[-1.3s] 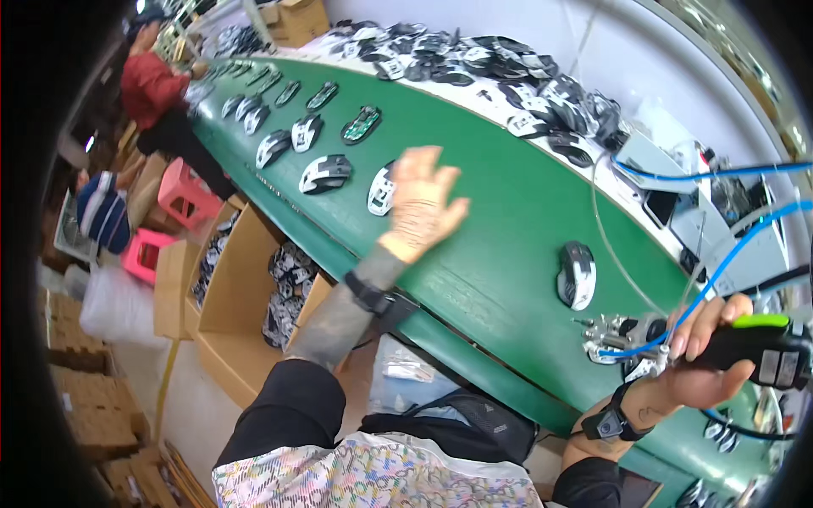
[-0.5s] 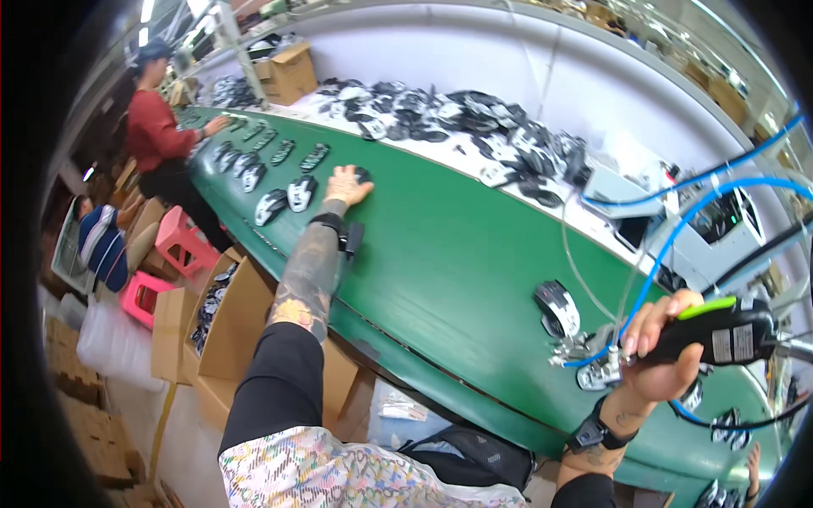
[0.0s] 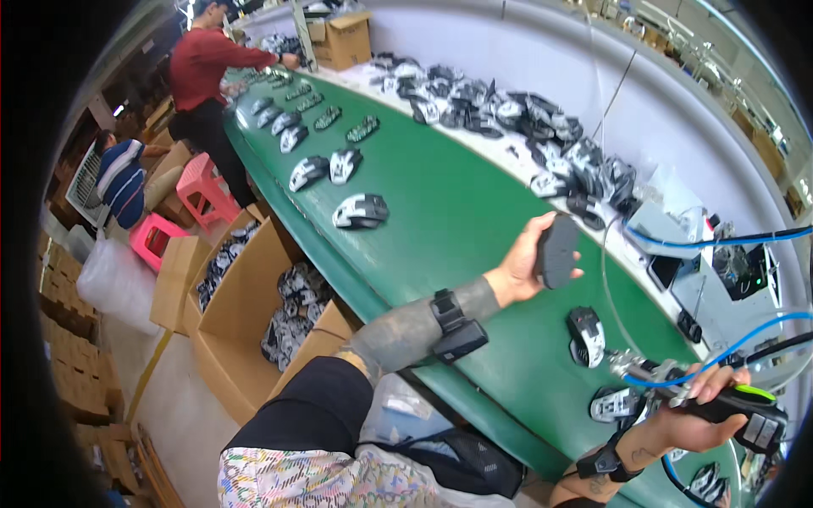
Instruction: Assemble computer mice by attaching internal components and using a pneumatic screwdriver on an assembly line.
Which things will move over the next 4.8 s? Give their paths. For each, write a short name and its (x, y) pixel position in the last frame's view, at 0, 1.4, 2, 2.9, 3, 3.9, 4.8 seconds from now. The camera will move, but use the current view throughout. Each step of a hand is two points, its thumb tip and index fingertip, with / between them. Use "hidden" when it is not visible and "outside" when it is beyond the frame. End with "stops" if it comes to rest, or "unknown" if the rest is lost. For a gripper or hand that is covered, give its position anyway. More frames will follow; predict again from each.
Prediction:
black pneumatic screwdriver with green lever: (718, 401) (691, 393) (696, 394) (668, 395) (667, 393) (667, 396) (702, 379)
black and white mouse: (556, 250) (572, 335) (572, 331) (563, 306) stops
left hand: (551, 217)/(568, 217) (575, 333)/(597, 308) (569, 325)/(599, 301) (563, 290)/(584, 272) (564, 293)/(583, 273) (566, 295)/(582, 282) (566, 328)/(584, 297)
right hand: (741, 421)/(735, 371) (726, 467)/(740, 400) (730, 464)/(741, 397) (712, 471)/(729, 388) (712, 469)/(728, 385) (710, 475)/(724, 396) (745, 376)/(742, 336)

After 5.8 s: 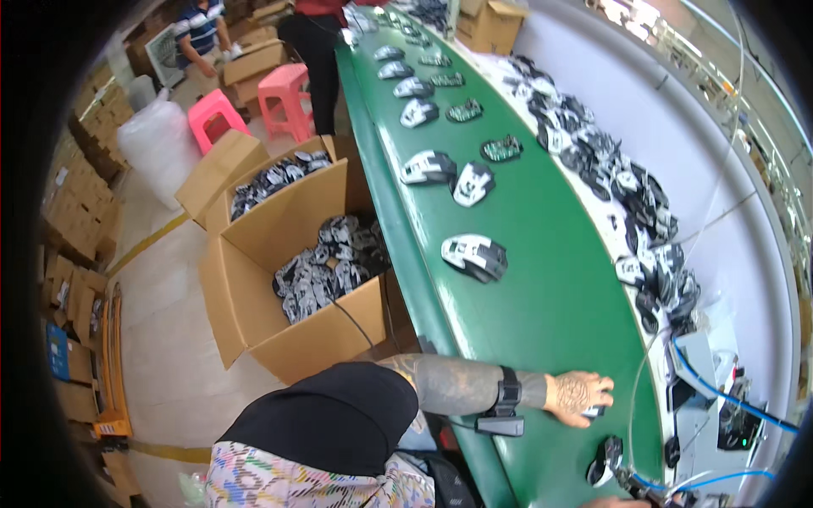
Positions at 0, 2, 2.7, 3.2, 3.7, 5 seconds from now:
black pneumatic screwdriver with green lever: (648, 493) outside outside outside outside hidden
black and white mouse: (591, 405) (602, 434) stops
left hand: (582, 422)/(607, 402) (745, 317)/(795, 222) unknown
right hand: (660, 484)/(681, 486) outside (623, 495)/(641, 507) (607, 489)/(631, 498) (615, 485)/(637, 497) (585, 482)/(611, 495)

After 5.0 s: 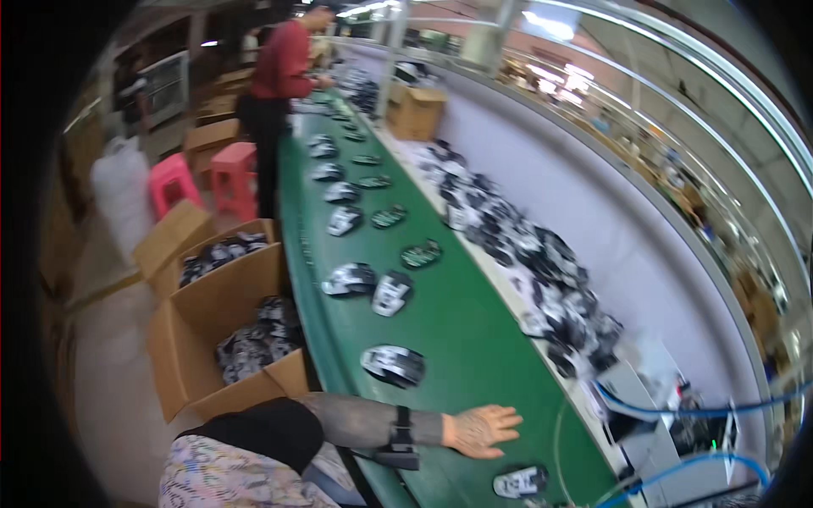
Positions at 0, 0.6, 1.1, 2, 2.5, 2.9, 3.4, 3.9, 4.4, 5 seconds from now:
black and white mouse: (393, 366) (393, 366) (407, 376) (424, 253) (424, 259) (431, 261) (425, 273) stops
black and white mouse: (393, 292) (393, 292) (393, 292) hidden hidden hidden (407, 320) (409, 235) (395, 220) (392, 233)
left hand: (496, 451)/(514, 432) (490, 455)/(510, 435) (407, 406)/(434, 364) (437, 269)/(431, 243) (434, 274)/(429, 249) (442, 277)/(434, 248) (414, 333)/(414, 302) (413, 250)/(413, 224) (400, 231)/(393, 205) (396, 236)/(384, 210)

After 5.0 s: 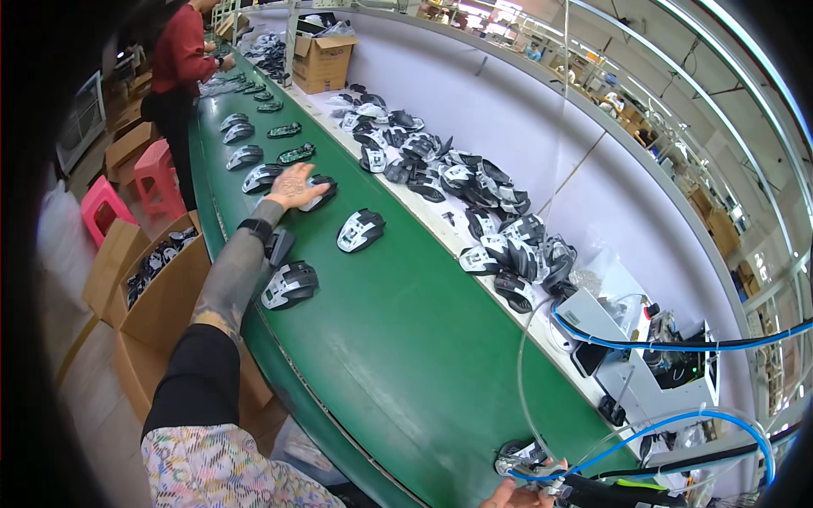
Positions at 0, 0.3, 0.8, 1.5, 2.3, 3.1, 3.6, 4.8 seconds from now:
black pneumatic screwdriver with green lever: (616, 494) (613, 494) (597, 497) (588, 485) hidden outside outside outside
black and white mouse: (361, 230) (361, 230) (361, 230) (361, 230) (442, 349) (470, 420) (470, 435) (466, 417)
black and white mouse: (318, 192) (323, 207) stops
black and white mouse top shell: (290, 284) (290, 284) (309, 286) (447, 211) hidden hidden hidden hidden
left hand: (323, 194)/(308, 169) (284, 223)/(273, 194) (301, 310)/(306, 262) (438, 223)/(433, 191) (453, 315)/(464, 323) (491, 405)/(501, 390) (492, 419)/(508, 413) (484, 399)/(496, 391)
right hand: (506, 484)/(543, 487) (505, 484)/(543, 487) (497, 480)/(529, 486) (491, 479)/(524, 482) outside/(614, 488) outside/(652, 490) outside/(655, 490) outside/(659, 505)

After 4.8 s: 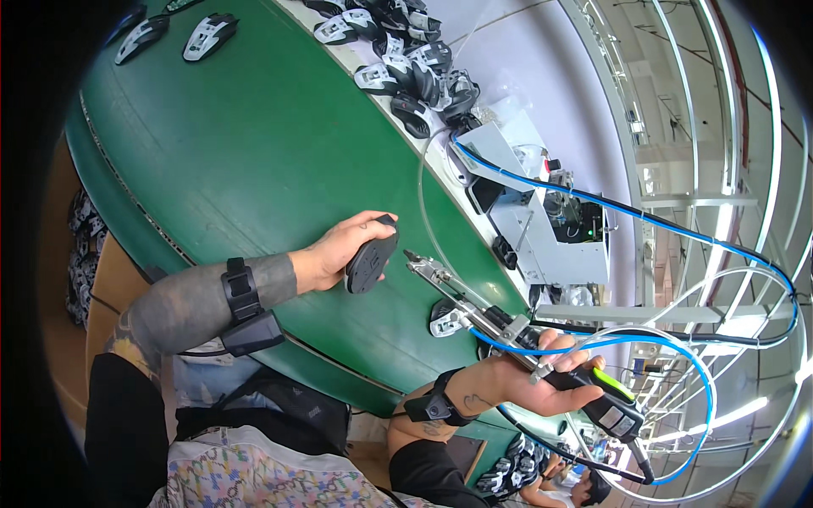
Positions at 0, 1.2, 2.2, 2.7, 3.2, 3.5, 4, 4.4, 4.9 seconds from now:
black pneumatic screwdriver with green lever: (559, 368) (552, 369) (537, 361) (536, 367) (546, 358) (547, 356) (561, 346) (560, 351) (536, 366)
black and white mouse: (371, 255) (367, 231) (371, 231) (369, 229) (337, 209) (337, 209) (337, 209) (355, 216) (376, 237)
left hand: (390, 231)/(398, 223) (382, 209)/(386, 196) (374, 201)/(392, 186) (376, 202)/(391, 184) (386, 291)/(393, 281) (385, 299)/(382, 287) (386, 290)/(390, 255) (359, 241)/(373, 210) (387, 210)/(395, 205)
right hand: (598, 394)/(604, 356) (592, 394)/(598, 352) (583, 397)/(585, 350) (583, 402)/(586, 355) (584, 378)/(588, 336) (586, 379)/(589, 338) (580, 350)/(576, 313) (569, 352)/(577, 317) (567, 391)/(578, 357)

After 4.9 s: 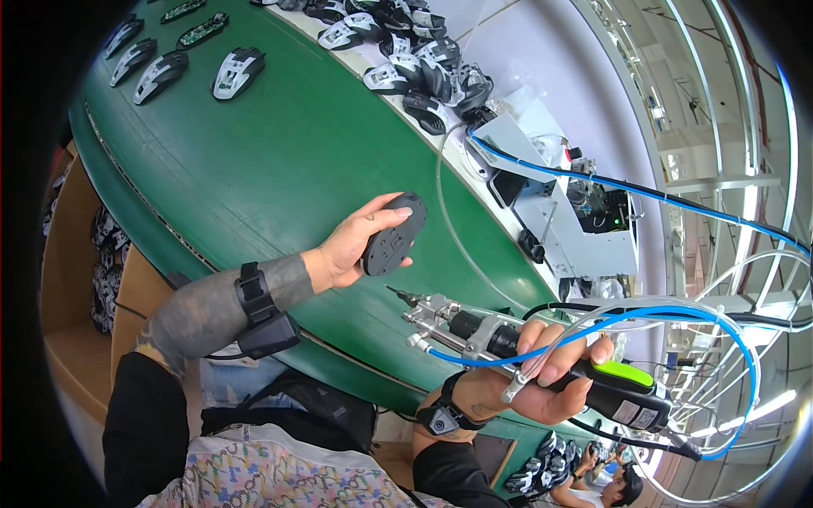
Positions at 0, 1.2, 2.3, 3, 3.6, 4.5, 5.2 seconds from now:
black pneumatic screwdriver with green lever: (559, 362) (563, 385) (574, 339) (585, 324) (584, 356) stops
black and white mouse: (394, 234) (388, 235) (429, 293) stops
black and white mouse: (238, 74) (238, 74) (238, 74) (322, 145) (454, 272) (444, 272) (459, 261)
left hand: (403, 207)/(413, 202) (393, 210)/(399, 201) (401, 223)/(403, 197) (317, 155)/(318, 126) (409, 235)/(422, 224) (418, 258)/(437, 247) (407, 241)/(430, 229)
right hand: (591, 388)/(603, 351) (605, 417)/(624, 377) (574, 336)/(590, 298) (561, 302)/(585, 291) (602, 363)/(621, 338) (609, 382)/(627, 352) (608, 377)/(626, 348)

